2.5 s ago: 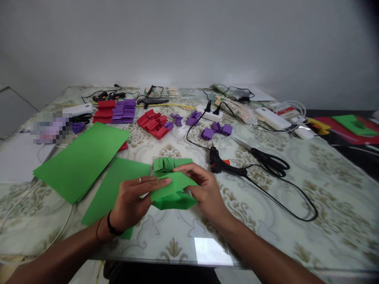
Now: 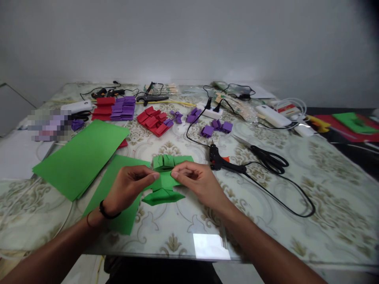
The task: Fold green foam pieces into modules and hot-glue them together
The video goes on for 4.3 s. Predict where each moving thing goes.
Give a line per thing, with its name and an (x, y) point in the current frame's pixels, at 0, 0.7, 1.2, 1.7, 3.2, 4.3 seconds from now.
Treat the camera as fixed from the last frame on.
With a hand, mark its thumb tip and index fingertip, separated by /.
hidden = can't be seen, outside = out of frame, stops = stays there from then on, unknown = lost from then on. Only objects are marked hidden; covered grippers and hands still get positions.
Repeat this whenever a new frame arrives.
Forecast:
folded green piece: (163, 189) (162, 195) (161, 197) (154, 186) (166, 187) (167, 199)
left hand: (161, 174)/(158, 183) (164, 180)/(165, 185) (166, 183)/(166, 188) (155, 171)/(155, 175) (163, 173)/(161, 184) (164, 184)/(160, 186)
right hand: (168, 174)/(171, 176) (165, 178)/(166, 181) (166, 184)/(168, 185) (175, 173)/(177, 174) (168, 173)/(168, 176) (167, 184)/(168, 185)

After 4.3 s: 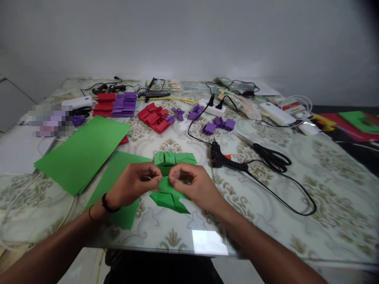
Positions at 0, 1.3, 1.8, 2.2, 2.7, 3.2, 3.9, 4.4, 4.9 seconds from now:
folded green piece: (168, 196) (162, 187) (162, 185) (168, 207) (170, 214) (170, 214) (171, 213) (168, 225) (168, 226)
left hand: (165, 180)/(161, 182) (166, 173)/(149, 182) (165, 174)/(163, 168) (163, 199)/(166, 172) (160, 224)/(172, 217) (159, 225)/(171, 217) (159, 227)/(172, 218) (161, 255)/(172, 234) (158, 249)/(171, 237)
right hand: (168, 180)/(169, 182) (164, 176)/(171, 173) (165, 173)/(170, 174) (170, 193)/(174, 186) (180, 219)/(174, 215) (178, 225)/(171, 221) (182, 234)/(170, 221) (182, 252)/(171, 241) (192, 251)/(181, 242)

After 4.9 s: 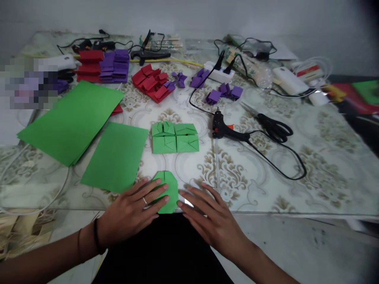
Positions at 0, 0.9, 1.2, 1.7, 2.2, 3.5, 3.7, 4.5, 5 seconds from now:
folded green piece: (165, 192) (124, 183) (153, 165) (174, 144) (166, 137) (169, 152) (169, 154) (169, 156) (164, 150)
left hand: (156, 210)/(169, 200) (128, 167)/(101, 182) (159, 146)/(132, 156) (177, 138)/(172, 146) unknown
right hand: (187, 210)/(178, 204) (125, 173)/(140, 177) (154, 147)/(165, 153) (181, 125)/(181, 132) (187, 141)/(174, 141) (176, 145)/(178, 143) (175, 144)/(176, 143) (175, 142)/(176, 153) (176, 155)/(167, 153)

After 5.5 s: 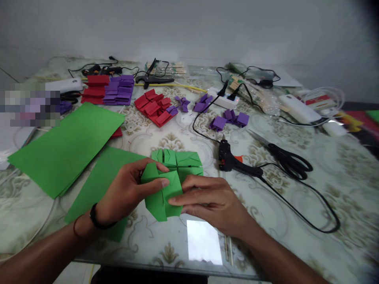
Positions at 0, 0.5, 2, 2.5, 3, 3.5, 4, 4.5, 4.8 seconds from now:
folded green piece: (162, 192) (161, 191) (171, 193) (170, 195) (170, 198) (171, 200) stops
right hand: (177, 210)/(166, 203) (173, 200)/(172, 201) (172, 186)/(180, 193) (172, 187)/(182, 198) (169, 194)/(186, 205) (170, 199)/(189, 203) (170, 192)/(187, 198) (170, 195)/(191, 198) (170, 196)/(191, 199)

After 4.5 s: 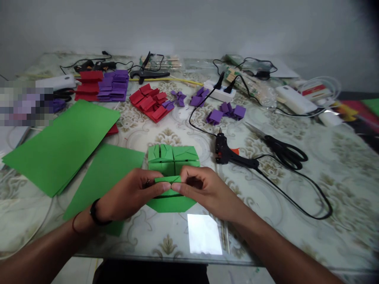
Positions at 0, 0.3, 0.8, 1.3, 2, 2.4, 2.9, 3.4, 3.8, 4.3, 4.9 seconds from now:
folded green piece: (169, 196) (169, 195) (170, 196) (167, 197) (167, 182) (169, 188) (167, 191) (167, 192) (169, 189) (167, 194) (162, 182)
left hand: (171, 184)/(151, 196) (171, 188)/(153, 199) (170, 189)/(155, 199) (169, 189)/(151, 201) (168, 178)/(152, 190) (173, 184)/(167, 187) (167, 178)/(163, 183) (165, 179)/(169, 181) (172, 184)/(174, 183) (170, 181)/(170, 188) (164, 172)/(159, 160)
right hand: (166, 188)/(188, 191) (166, 189)/(187, 192) (165, 188)/(181, 189) (165, 187)/(178, 190) (182, 167)/(172, 180) (167, 182)/(185, 193) (173, 178)/(174, 178) (174, 181)/(175, 184) (173, 180)/(174, 175) (171, 180)/(176, 189) (173, 191)/(169, 192)

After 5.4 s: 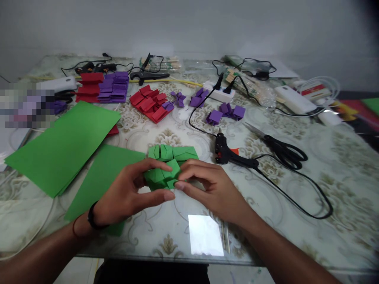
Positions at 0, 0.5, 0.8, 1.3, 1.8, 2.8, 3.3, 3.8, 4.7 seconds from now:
folded green piece: (163, 176) (164, 176) (163, 173) (163, 174) (144, 158) (159, 179) stops
block of joined green modules: (174, 154) (174, 154) (174, 154) (174, 154) (173, 166) (167, 135) stops
black hot glue gun: (226, 154) (226, 154) (226, 154) (226, 154) (226, 154) (223, 154) (242, 151) (230, 166) (211, 190)
left hand: (174, 189)/(172, 173) (168, 183)/(170, 175) (167, 179)/(169, 176) (172, 184)/(167, 182) (154, 163)/(150, 161) (152, 185)/(165, 181) (151, 183)/(162, 176) (157, 189)/(163, 173) (157, 184)/(166, 172)
right hand: (171, 183)/(176, 189) (169, 187)/(179, 168) (167, 184)/(178, 182) (165, 184)/(181, 195) (175, 179)/(174, 167) (233, 166)/(231, 150) (227, 156)/(225, 156) unknown

